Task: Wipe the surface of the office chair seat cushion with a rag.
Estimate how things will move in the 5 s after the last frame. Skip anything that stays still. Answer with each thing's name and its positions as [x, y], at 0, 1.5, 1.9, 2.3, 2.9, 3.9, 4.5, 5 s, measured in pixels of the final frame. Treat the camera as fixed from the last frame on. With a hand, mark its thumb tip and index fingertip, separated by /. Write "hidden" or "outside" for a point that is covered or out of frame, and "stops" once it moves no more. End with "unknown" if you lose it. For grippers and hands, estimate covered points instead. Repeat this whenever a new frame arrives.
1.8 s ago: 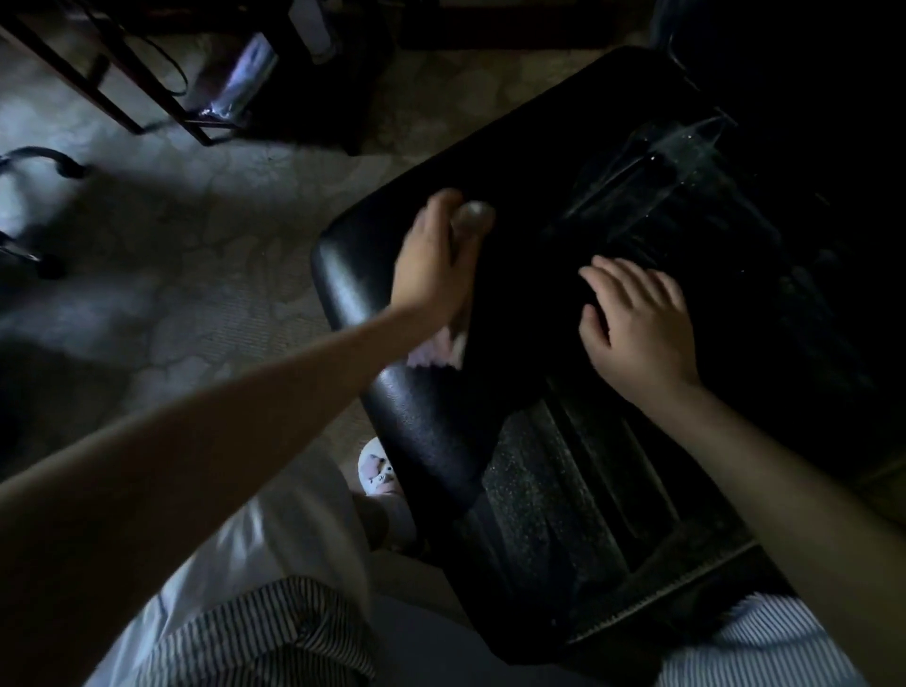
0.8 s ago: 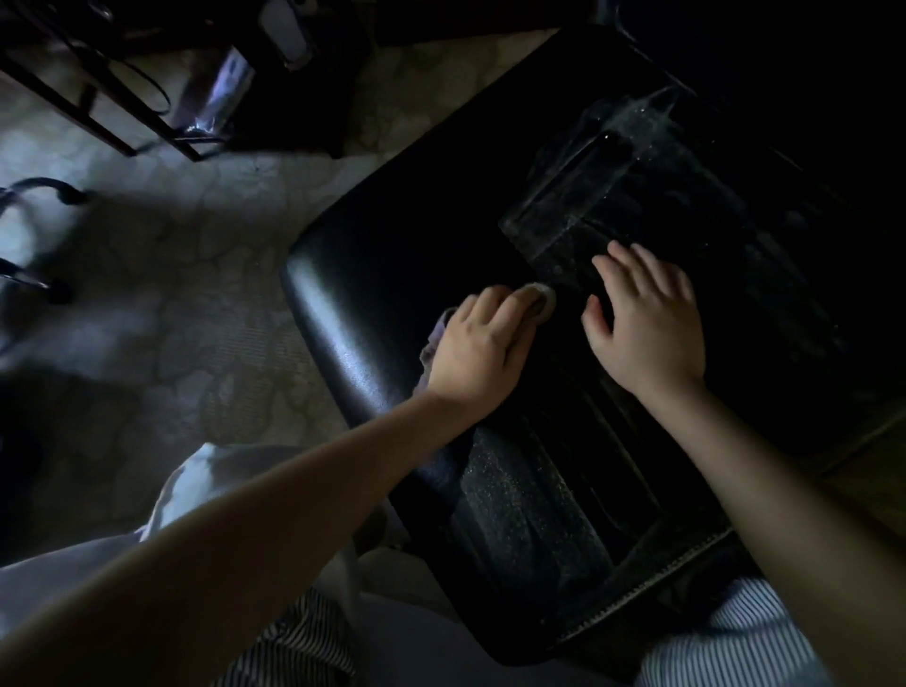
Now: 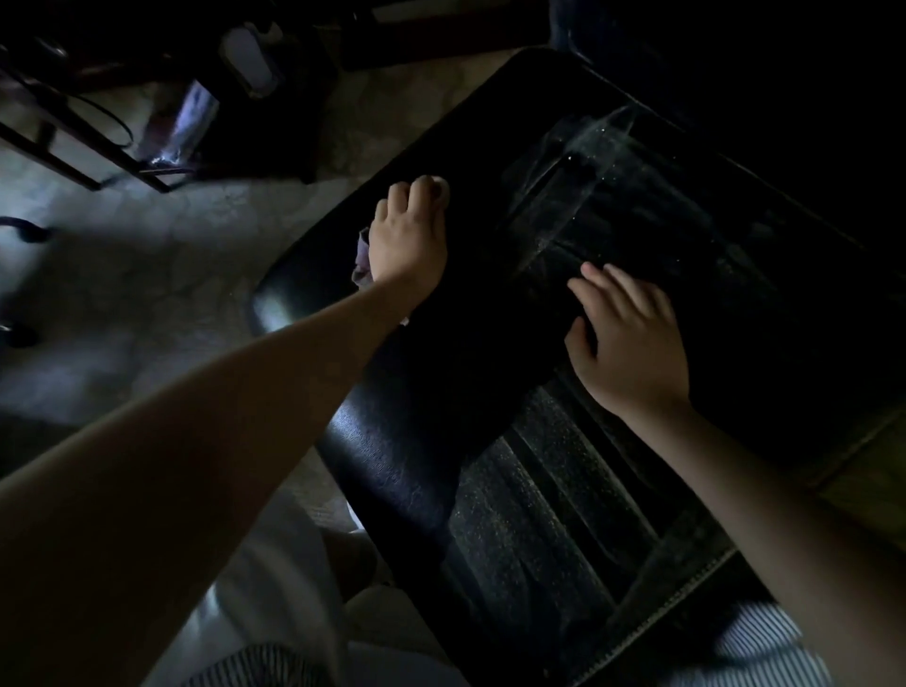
small purple-grey rag: [401, 248] [450, 245] [490, 286] [530, 371] [424, 206] [555, 322] [460, 195] [519, 228]
left hand: [434, 205]/[427, 181] [468, 186]/[454, 162] [532, 247]/[528, 220] [580, 322]/[589, 290] [439, 151]/[434, 134] [608, 283]/[613, 257] [458, 129]/[456, 115] [551, 179]/[554, 155]
right hand: [578, 311]/[577, 277] [647, 290]/[641, 257] [649, 291]/[643, 259] [647, 292]/[639, 260] [645, 287]/[639, 251] [648, 292]/[642, 252] [646, 284]/[639, 252] [645, 284]/[640, 249]

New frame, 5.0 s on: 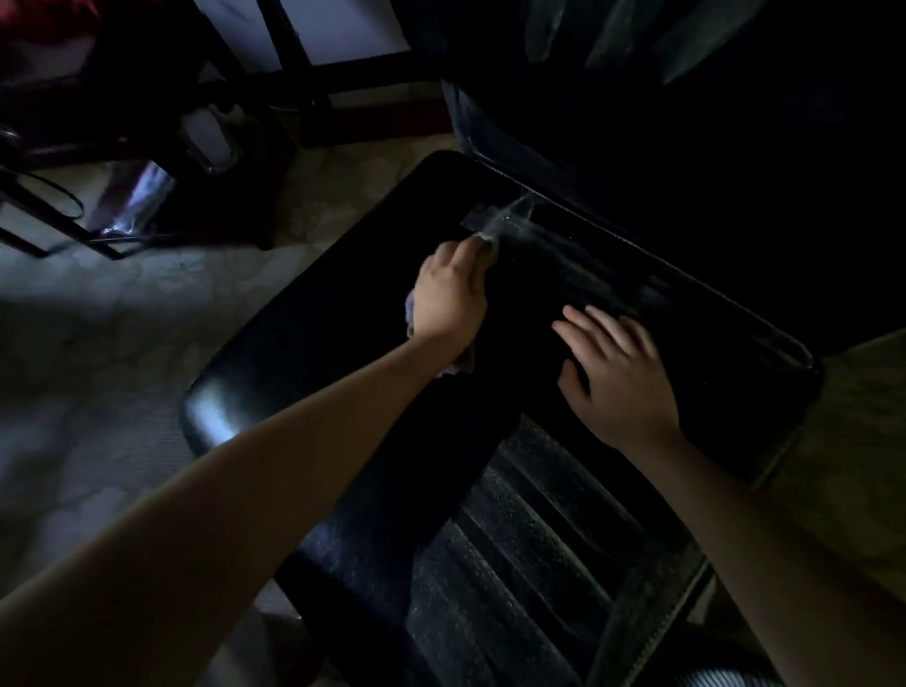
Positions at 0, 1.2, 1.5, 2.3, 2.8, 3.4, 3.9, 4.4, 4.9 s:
small purple-grey rag: [452, 305] [462, 269] [527, 339] [439, 230] [535, 282] [466, 207] [487, 227] [545, 251] [491, 238]
left hand: [477, 262]/[479, 241] [496, 232]/[498, 205] [575, 321]/[586, 294] [458, 186]/[456, 169] [587, 263]/[599, 248] [474, 143]/[466, 130] [529, 175]/[525, 179] [598, 239]/[613, 221] [532, 182]/[519, 176]
right hand: [564, 357]/[560, 323] [570, 347]/[576, 302] [581, 343]/[585, 306] [577, 359]/[580, 333] [579, 367]/[588, 338] [578, 365]/[584, 326] [577, 366]/[584, 325] [579, 367]/[587, 329] [577, 357]/[583, 320]

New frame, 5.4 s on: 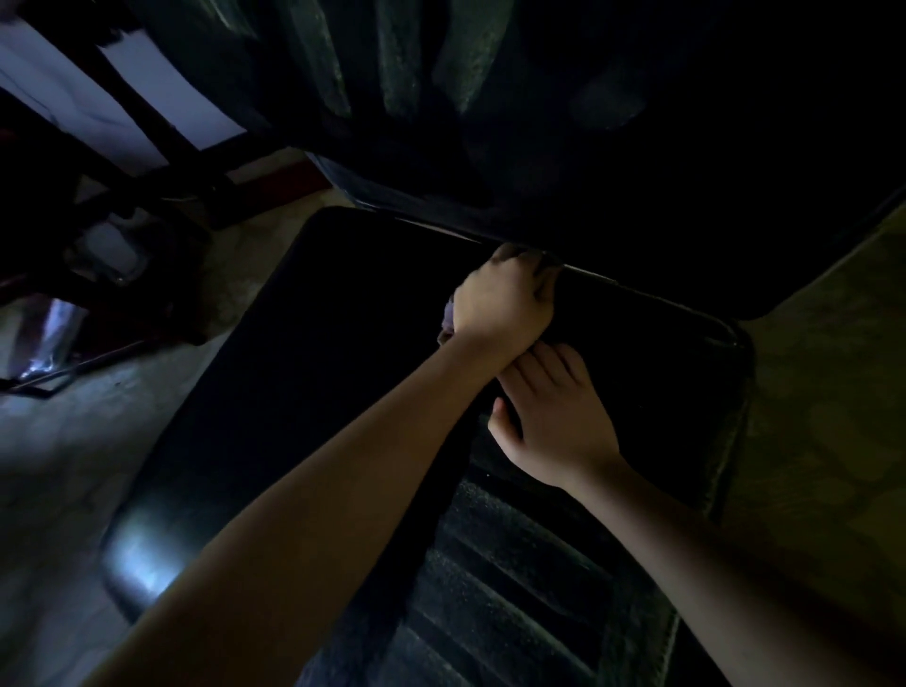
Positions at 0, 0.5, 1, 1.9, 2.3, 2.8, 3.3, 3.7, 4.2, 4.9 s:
small purple-grey rag: [488, 300] [433, 299] [570, 321] [551, 305] [530, 303] [509, 291] [490, 356] [443, 456] [474, 363] [414, 551]
left hand: [546, 264]/[544, 255] [478, 251]/[464, 246] [641, 285]/[622, 287] [620, 271]/[610, 269] [595, 281]/[596, 254] [604, 285]/[603, 266] [578, 362]/[584, 336] [532, 471]/[548, 444] [548, 350]/[545, 330] [510, 547]/[516, 512]
right hand: [503, 398]/[503, 367] [577, 390]/[585, 351] [581, 416]/[623, 330] [587, 410]/[630, 326] [573, 419]/[654, 337] [564, 429]/[645, 346] [563, 433]/[639, 345] [568, 467]/[640, 348] [549, 567]/[616, 427] [555, 571]/[614, 428]

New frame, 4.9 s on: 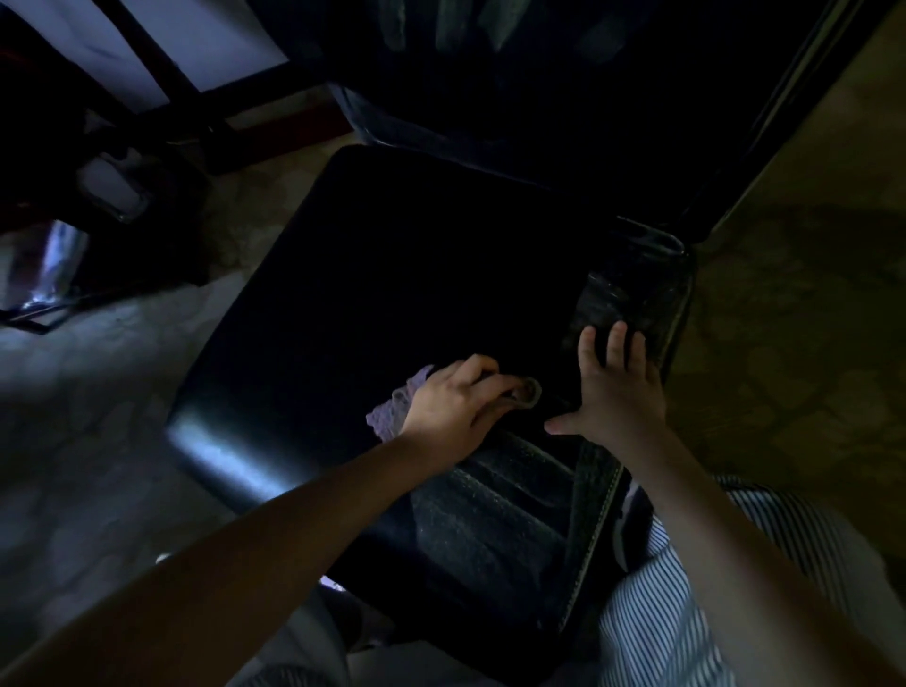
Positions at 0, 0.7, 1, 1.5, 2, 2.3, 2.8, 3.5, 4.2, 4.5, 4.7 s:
small purple-grey rag: [436, 402] [441, 377] [425, 420] [399, 541] [397, 506] [437, 595] [449, 445] [493, 403] [538, 341] [533, 267] [558, 321]
left hand: [511, 396]/[514, 378] [512, 359]/[510, 348] [501, 408]/[503, 393] [467, 539]/[475, 520] [446, 468]/[446, 451] [480, 555]/[479, 534] [461, 380]/[454, 369] [533, 349]/[523, 333] [590, 338]/[597, 320] [581, 224]/[571, 212] [634, 304]/[630, 292]
right hand: [541, 418]/[591, 317] [511, 489]/[552, 386] [513, 491]/[551, 388] [510, 539]/[546, 410] [525, 568]/[533, 442] [527, 563]/[533, 440] [561, 506]/[591, 414] [572, 478]/[616, 375] [598, 415]/[642, 331] [602, 414]/[646, 329] [619, 408]/[669, 330]

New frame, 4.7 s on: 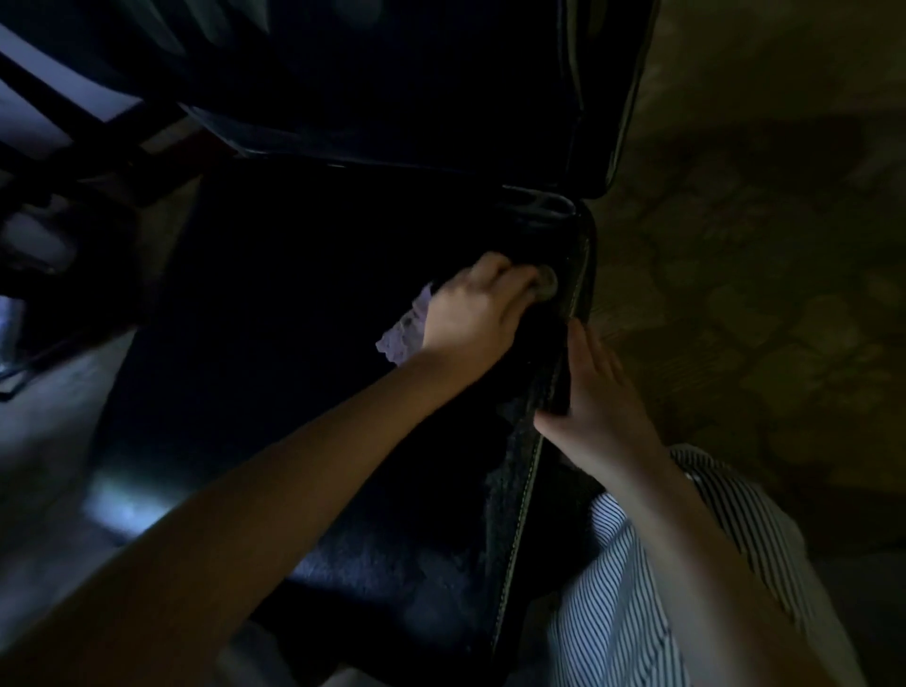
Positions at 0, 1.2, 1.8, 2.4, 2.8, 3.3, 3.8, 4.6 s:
small purple-grey rag: [453, 317] [445, 349] [312, 532] [132, 646] [136, 675] [144, 609] [139, 602] [152, 593]
black leather office chair: [351, 390] [353, 398] [365, 389] [376, 365] [364, 365] [376, 373] [380, 368] [381, 353]
left hand: [527, 286]/[527, 271] [520, 351]/[530, 336] [384, 552]/[403, 534] [130, 598]/[140, 580] [118, 649]/[136, 630] [133, 589]/[140, 576] [117, 576]/[124, 574] [139, 550]/[145, 538]
right hand: [526, 402]/[569, 308] [533, 410]/[559, 327] [495, 487]/[508, 382] [386, 580]/[323, 518] [322, 584]/[275, 515] [244, 581]/[219, 495] [247, 573]/[224, 491] [271, 577]/[247, 494]

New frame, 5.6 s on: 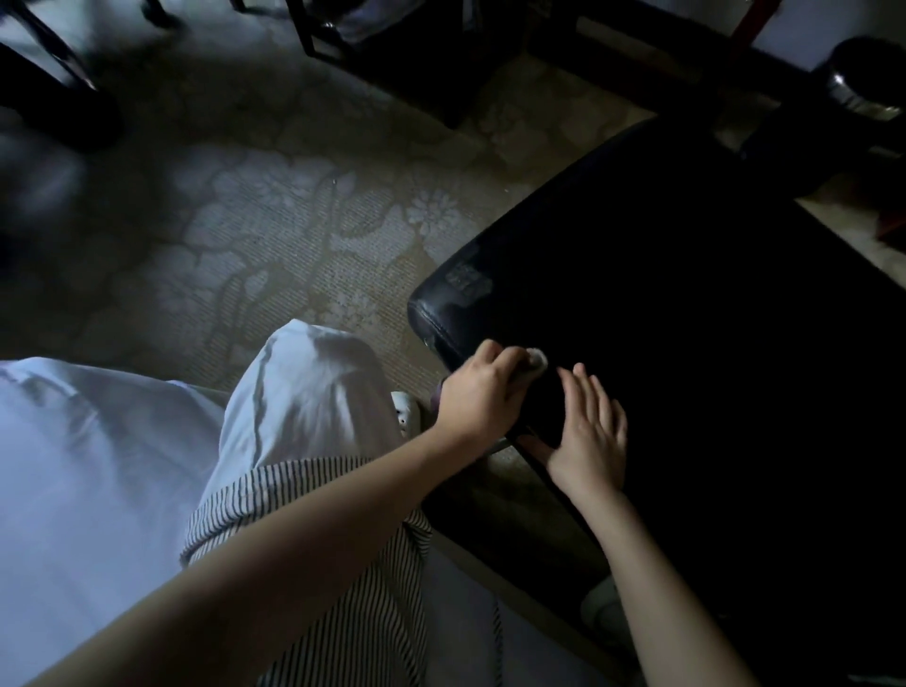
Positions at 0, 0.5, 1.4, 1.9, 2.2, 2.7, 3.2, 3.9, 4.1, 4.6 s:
small purple-grey rag: [484, 387] [414, 346] [442, 318] [428, 322] [441, 344] [406, 308] [409, 318] [464, 370] [480, 391] [447, 336]
black leather office chair: [679, 382] [679, 383] [679, 357] [674, 346] [674, 350] [672, 342] [673, 328] [676, 341] [679, 349] [687, 368]
left hand: [531, 376]/[523, 354] [411, 308]/[403, 304] [483, 275]/[480, 268] [438, 275]/[438, 280] [456, 298]/[456, 287] [398, 299]/[382, 266] [411, 323]/[408, 289] [465, 373]/[467, 344] [482, 397]/[483, 368] [450, 347]/[443, 318]
right hand: [517, 427]/[563, 368] [525, 432]/[565, 357] [507, 419]/[540, 340] [504, 406]/[538, 329] [506, 403]/[537, 329] [499, 389]/[536, 317] [497, 372]/[536, 302] [490, 345]/[537, 283] [512, 346]/[544, 291] [538, 442]/[583, 370]

